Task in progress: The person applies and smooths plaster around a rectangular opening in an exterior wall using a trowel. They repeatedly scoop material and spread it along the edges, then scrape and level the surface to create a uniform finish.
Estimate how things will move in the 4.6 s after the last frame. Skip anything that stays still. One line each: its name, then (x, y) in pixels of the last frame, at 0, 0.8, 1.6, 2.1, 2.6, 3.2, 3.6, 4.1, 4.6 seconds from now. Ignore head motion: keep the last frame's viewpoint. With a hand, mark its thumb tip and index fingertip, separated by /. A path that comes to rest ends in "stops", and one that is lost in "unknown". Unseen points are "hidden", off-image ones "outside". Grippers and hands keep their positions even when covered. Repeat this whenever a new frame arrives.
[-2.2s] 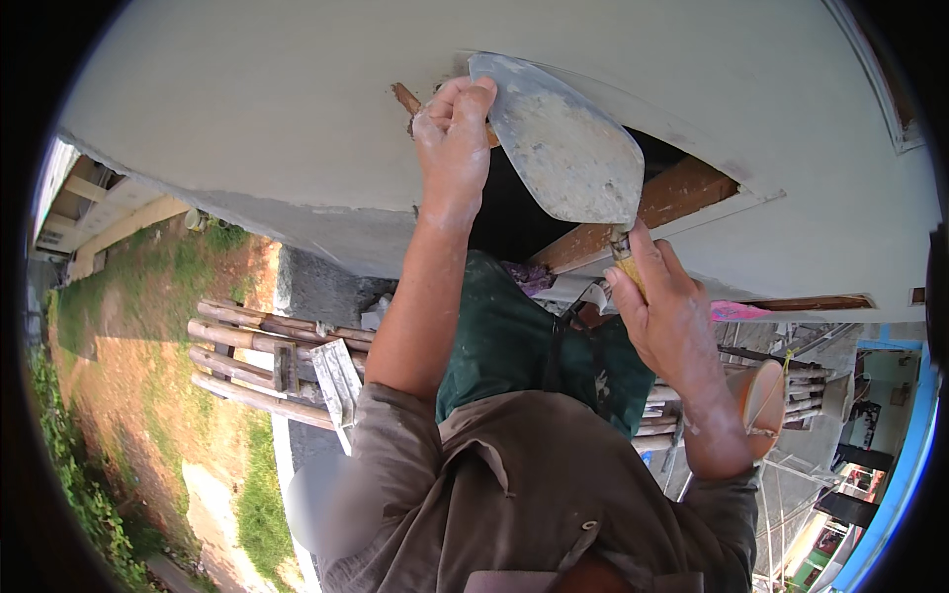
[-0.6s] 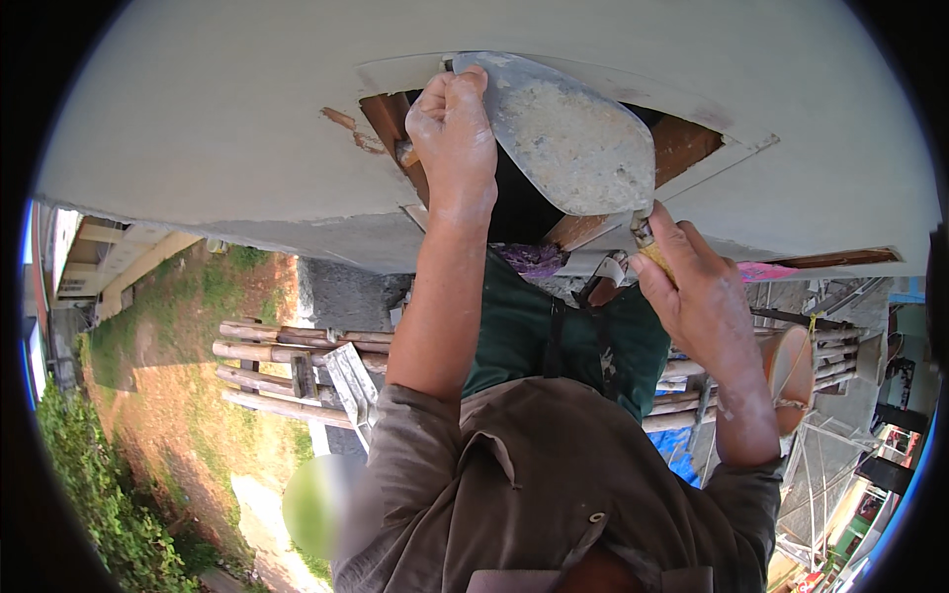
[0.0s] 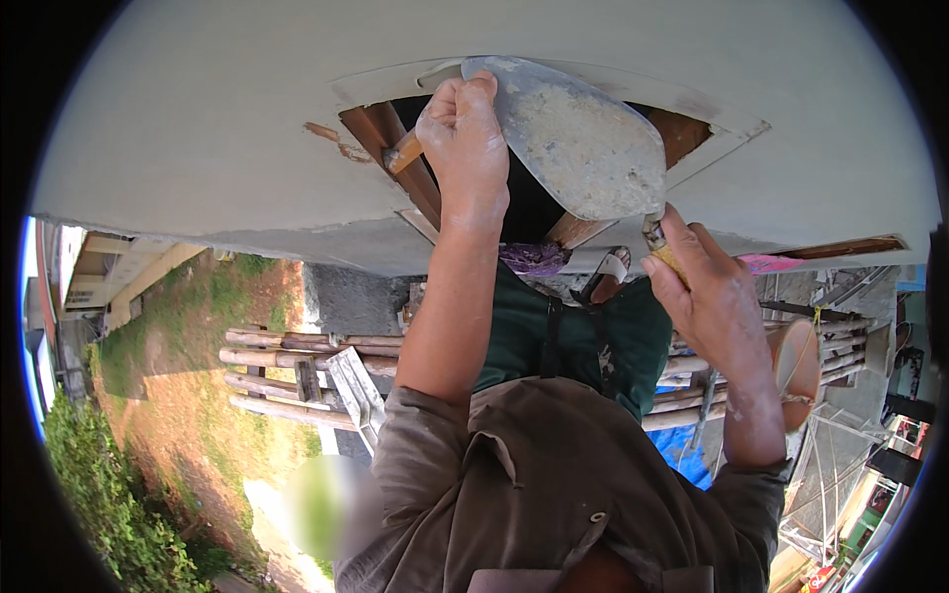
metal trowel with wooden handle: (587, 150) (620, 156) (652, 165) (671, 168) (683, 172) (705, 180) (720, 184) (732, 188) (745, 193)
left hand: (480, 80)/(494, 87) (516, 81)/(532, 98) (562, 84)/(571, 99) (582, 83)/(591, 113) (603, 89)/(611, 116) (635, 94)/(640, 119) (648, 91)/(654, 123) (675, 101)/(677, 114) (690, 107)/(691, 117)
right hand: (656, 267)/(662, 207) (681, 274)/(689, 215) (701, 277)/(713, 220) (715, 280)/(727, 226) unknown

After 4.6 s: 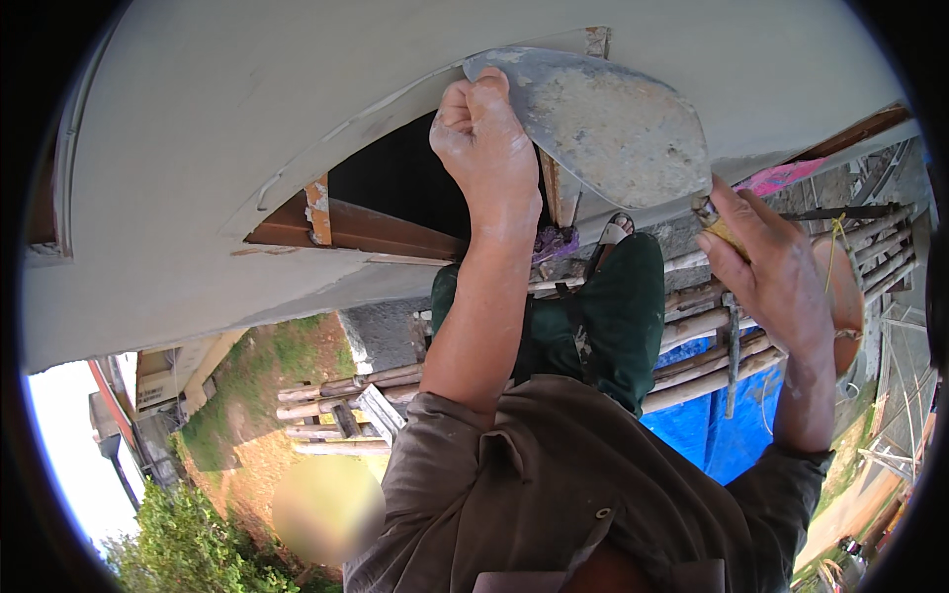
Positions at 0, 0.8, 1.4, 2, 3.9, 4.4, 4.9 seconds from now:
metal trowel with wooden handle: (618, 133) (657, 129) (691, 127) (704, 129) (507, 143) (359, 214) (421, 213)
left hand: (484, 78)/(508, 81) (527, 64)/(547, 70) (570, 50)/(577, 98) (596, 51)/(607, 73) (466, 145)/(469, 148) (336, 226)/(345, 221) (372, 275)/(386, 269)
right hand: (715, 244)/(710, 174) (745, 240)/(740, 176) (761, 238)/(763, 177) (766, 236)/(771, 179) (515, 213)/(517, 231) (406, 255)/(430, 254) (444, 266)/(459, 276)

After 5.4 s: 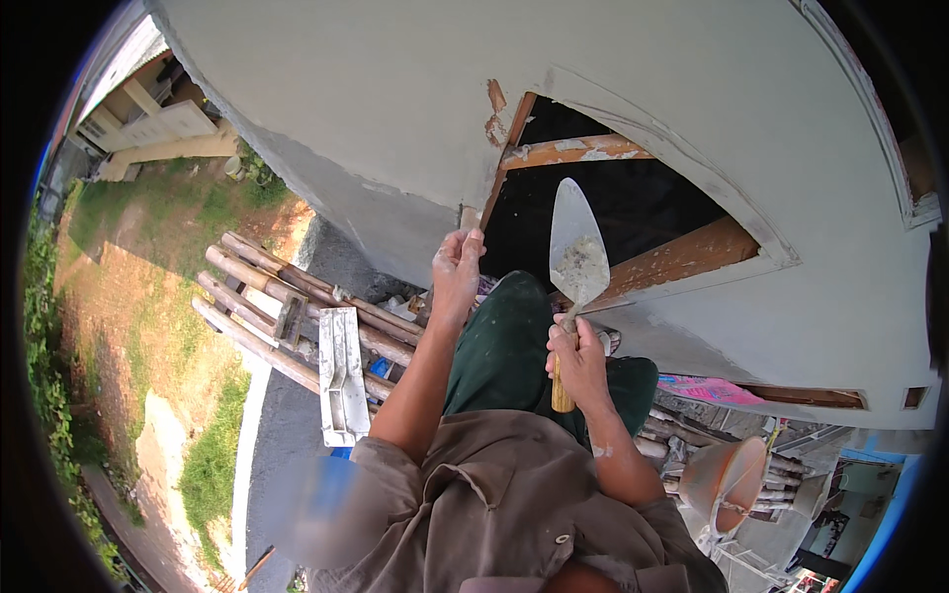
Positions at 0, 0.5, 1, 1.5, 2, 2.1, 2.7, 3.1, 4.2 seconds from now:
metal trowel with wooden handle: (577, 261) (613, 207) (587, 169) (588, 150) (585, 146) (581, 141) (599, 159) (580, 138) (592, 141)
left hand: (480, 228)/(484, 230) (555, 144)/(569, 145) (528, 98)/(522, 134) (529, 75)/(530, 106) (520, 77)/(520, 109) (514, 73)/(514, 105) (534, 86)/(533, 120) (512, 69)/(510, 102) (516, 75)/(524, 107)
right hand: (558, 323)/(557, 315) (619, 305)/(636, 278) (601, 270)/(618, 236) (599, 254)/(618, 221) (600, 255)/(618, 217) (597, 250)/(616, 211) (612, 268)/(632, 231) (597, 244)/(615, 204) (619, 266)/(636, 221)

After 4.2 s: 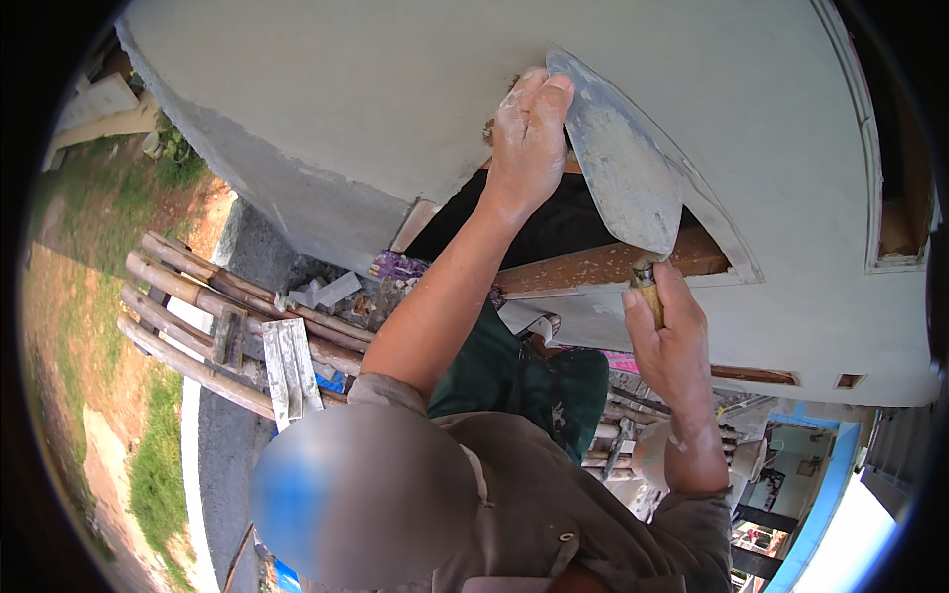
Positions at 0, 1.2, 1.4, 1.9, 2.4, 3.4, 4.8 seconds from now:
metal trowel with wooden handle: (626, 172) (629, 167) (636, 172) (659, 195) (603, 235) (608, 182) (598, 174)
left hand: (558, 81)/(550, 116) (555, 73)/(555, 101) (565, 80)/(565, 107) (604, 105)/(594, 132) (550, 134)/(558, 138) (581, 108)/(557, 144) (558, 97)/(564, 117)
right hand: (631, 300)/(648, 255) (639, 287)/(654, 244) (645, 295)/(658, 257) (657, 310)/(667, 281) (619, 332)/(626, 307) (599, 279)/(610, 259) (592, 281)/(615, 242)

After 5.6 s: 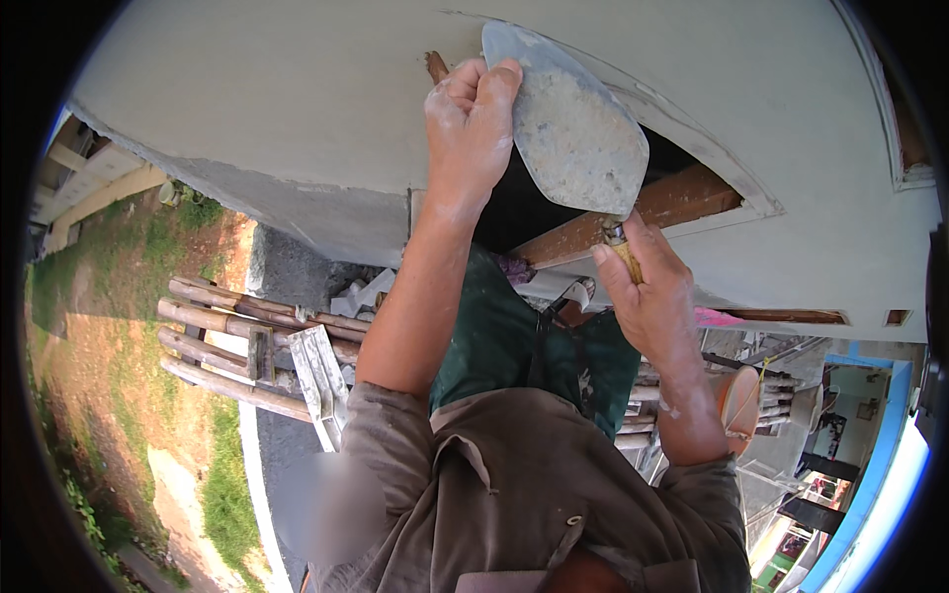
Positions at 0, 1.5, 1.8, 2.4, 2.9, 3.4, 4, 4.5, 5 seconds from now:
metal trowel with wooden handle: (578, 136) (640, 171) (651, 178) (673, 195) (687, 206) (701, 218) (720, 231) (734, 242) (746, 253)
left hand: (509, 68)/(516, 87) (593, 94)/(589, 131) (607, 102)/(602, 136) (638, 118)/(624, 154) (657, 135)/(651, 161) (679, 149)/(670, 174) (703, 164)/(688, 194) (722, 180)/(706, 208) (736, 195)/(716, 219)
right hand: (600, 253)/(618, 202) (648, 280)/(663, 244) (656, 284)/(673, 244) (672, 293)/(689, 253) (684, 301)/(701, 263) (695, 309)/(709, 282) (708, 317)/(725, 284) (718, 323)/(736, 294) (732, 329)/(745, 304)

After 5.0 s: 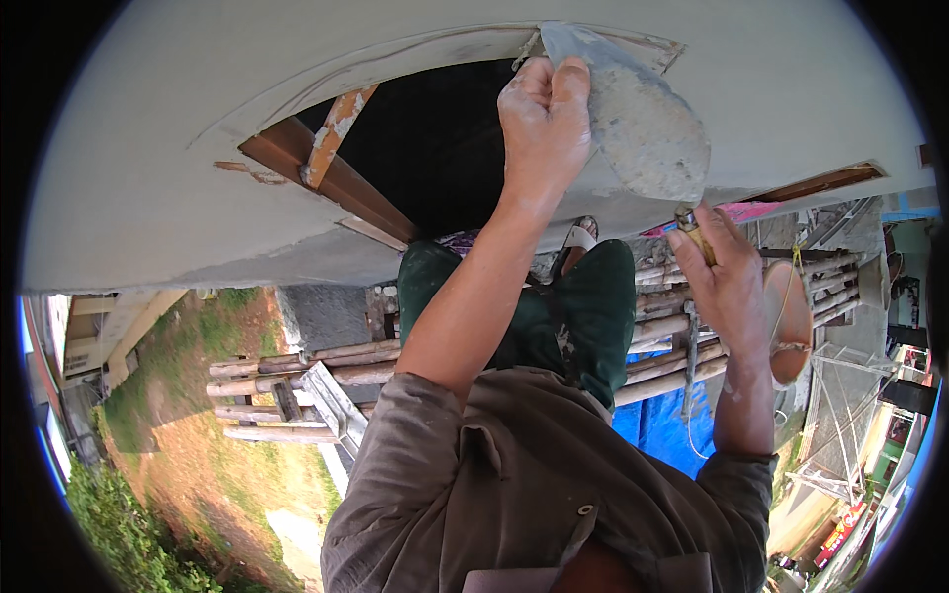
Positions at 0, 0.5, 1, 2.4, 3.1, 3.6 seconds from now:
metal trowel with wooden handle: (644, 127) (616, 197) (600, 238) (634, 142) (631, 136) (623, 135)
left hand: (575, 63)/(567, 109) (580, 136)/(582, 141) (508, 185)/(490, 185) (638, 54)/(635, 57) (627, 51)/(625, 57) (619, 50)/(617, 58)
right hand: (678, 236)/(690, 194) (632, 277)/(645, 249) (599, 304)/(612, 282) (599, 256)/(613, 209) (595, 254)/(606, 207) (588, 255)/(601, 206)

